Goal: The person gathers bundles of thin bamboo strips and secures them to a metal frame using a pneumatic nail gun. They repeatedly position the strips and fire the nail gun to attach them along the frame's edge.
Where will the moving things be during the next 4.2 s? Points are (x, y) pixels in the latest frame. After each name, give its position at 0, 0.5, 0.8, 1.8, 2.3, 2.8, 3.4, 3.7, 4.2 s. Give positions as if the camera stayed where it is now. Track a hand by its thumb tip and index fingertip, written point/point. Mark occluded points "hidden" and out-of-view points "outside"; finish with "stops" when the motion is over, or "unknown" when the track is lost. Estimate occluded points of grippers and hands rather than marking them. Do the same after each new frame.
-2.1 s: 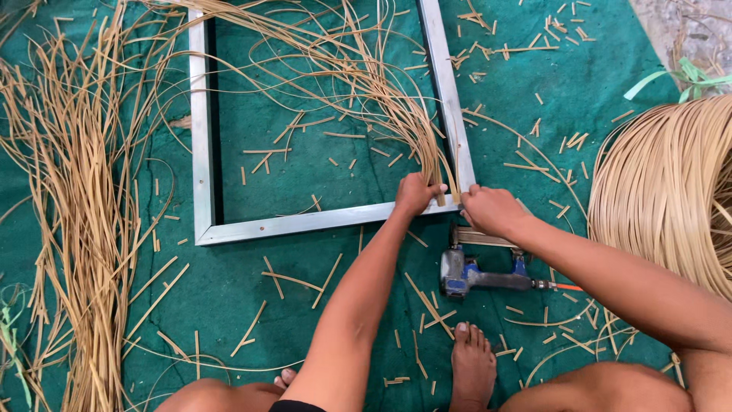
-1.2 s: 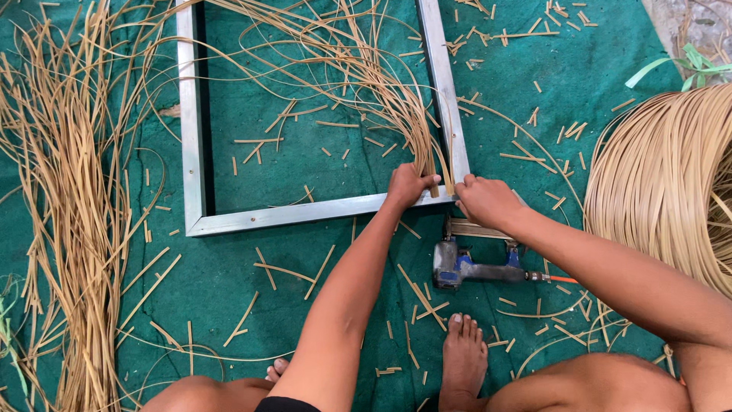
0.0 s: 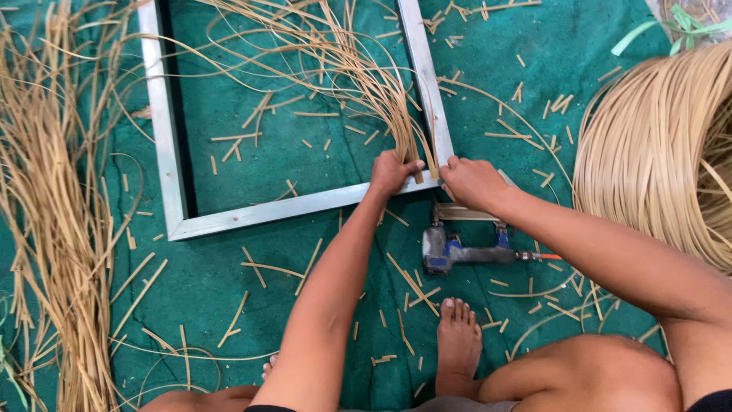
blue and grey pneumatic nail gun: (460, 246) (460, 246) (460, 246) (460, 246) (460, 246) (462, 246) (480, 167) (460, 154) (455, 158)
small bundle of thin bamboo strips: (372, 82) (389, 95) (394, 100) (397, 102) (396, 100) (403, 108) (406, 112) stops
right hand: (446, 186)/(450, 175) (444, 174)/(448, 167) (435, 173)/(448, 166) (427, 171)/(445, 164) (422, 176)/(444, 162) (467, 273)/(464, 243) (472, 195)/(487, 186) (453, 181)/(473, 162) (453, 175)/(471, 163)

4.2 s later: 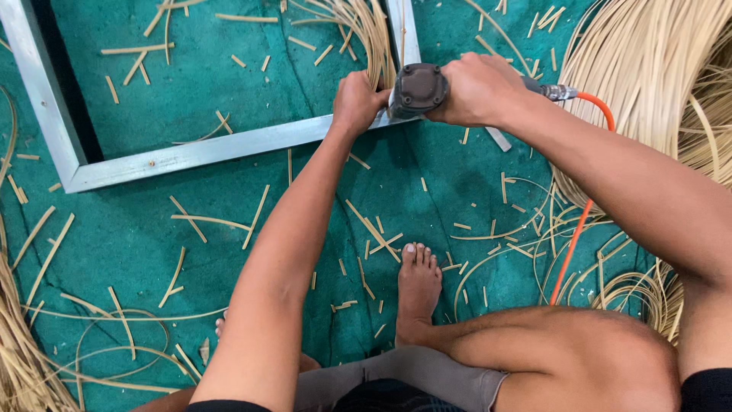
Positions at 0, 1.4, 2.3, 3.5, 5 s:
blue and grey pneumatic nail gun: (426, 90) (422, 83) (422, 198) (419, 206) (419, 206)
small bundle of thin bamboo strips: (368, 26) (367, 30) (320, 19) (302, 0) (338, 36)
left hand: (392, 93)/(380, 98) (391, 90)/(383, 87) (346, 63)/(348, 86) outside (388, 97)/(381, 93)
right hand: (423, 113)/(445, 97) (421, 112)/(440, 90) (432, 221)/(414, 195) (400, 101)/(365, 62) (390, 118)/(390, 113)

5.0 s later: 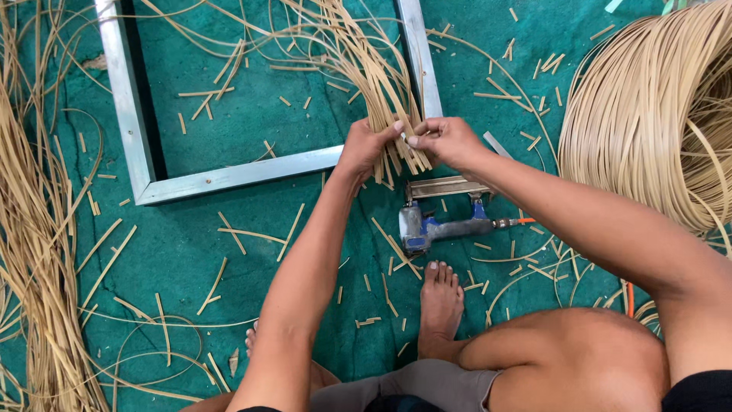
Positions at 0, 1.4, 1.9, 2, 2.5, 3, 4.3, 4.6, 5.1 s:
blue and grey pneumatic nail gun: (438, 223) (438, 223) (438, 223) (438, 223) (438, 223) (438, 223) (443, 112) (438, 113) (431, 117)
small bundle of thin bamboo strips: (372, 74) (361, 76) (371, 74) (372, 74) (365, 64) (374, 66) (391, 71) (391, 72) (392, 77)
left hand: (413, 121)/(406, 118) (399, 119)/(393, 123) (412, 129)/(405, 131) (412, 130)/(406, 131) (417, 134)/(406, 139) (407, 137)/(398, 137) (407, 126)/(391, 126) (404, 126)/(393, 124) (401, 124)/(392, 127)
right hand: (414, 140)/(414, 136) (405, 145)/(408, 144) (405, 153)/(407, 152) (404, 153)/(406, 150) (407, 154)/(409, 153) (414, 170)/(417, 167) (434, 141)/(451, 122) (435, 139)/(452, 121) (438, 134)/(451, 121)

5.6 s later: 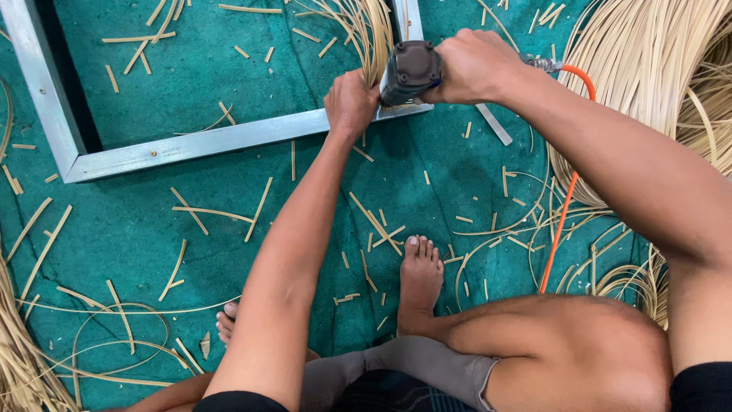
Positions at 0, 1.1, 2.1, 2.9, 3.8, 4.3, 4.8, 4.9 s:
blue and grey pneumatic nail gun: (416, 71) (417, 77) (410, 189) stops
small bundle of thin bamboo strips: (369, 26) (371, 33) (325, 22) (339, 12) (323, 21) (325, 23) stops
left hand: (378, 85)/(370, 90) (386, 81)/(369, 92) (357, 57)/(369, 51) (389, 75)/(382, 70) (369, 76)/(361, 68) (371, 78)/(368, 74) (366, 81)/(359, 80) (364, 80)/(357, 79)
right hand: (422, 99)/(442, 79) (426, 99)/(444, 78) (403, 138)/(403, 148) (387, 93)/(386, 85) (371, 108)/(369, 102) (378, 100)/(379, 104) (378, 110)/(380, 105) (376, 109)/(380, 108)

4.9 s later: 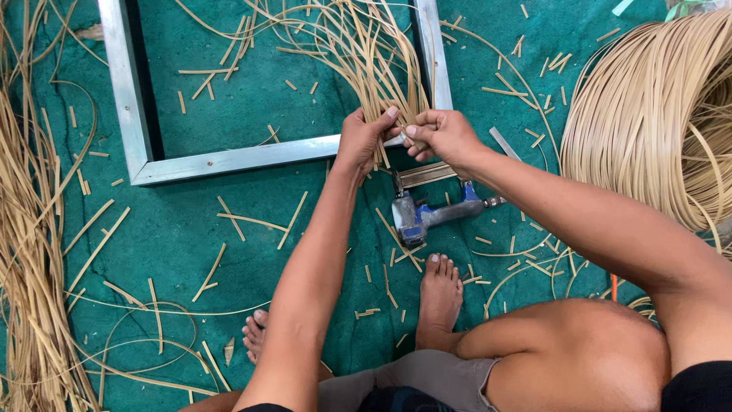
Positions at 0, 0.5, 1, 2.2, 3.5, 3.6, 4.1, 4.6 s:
blue and grey pneumatic nail gun: (431, 208) (431, 208) (431, 208) (431, 208) (431, 208) (431, 208) (433, 202) (450, 111)
small bundle of thin bamboo strips: (365, 63) (372, 64) (381, 68) (379, 75) (384, 63) (385, 62) (390, 56) (393, 58)
left hand: (397, 107)/(390, 107) (405, 111)/(395, 111) (416, 113)/(400, 123) (406, 102)/(400, 123) (406, 114)/(398, 118) (406, 111)/(397, 113) stops
right hand: (406, 130)/(410, 130) (408, 133)/(412, 133) (409, 137)/(411, 140) (409, 138)/(414, 137) (421, 140)/(425, 132) (457, 141)/(456, 137) (436, 227)/(426, 203) (449, 135)/(459, 124)

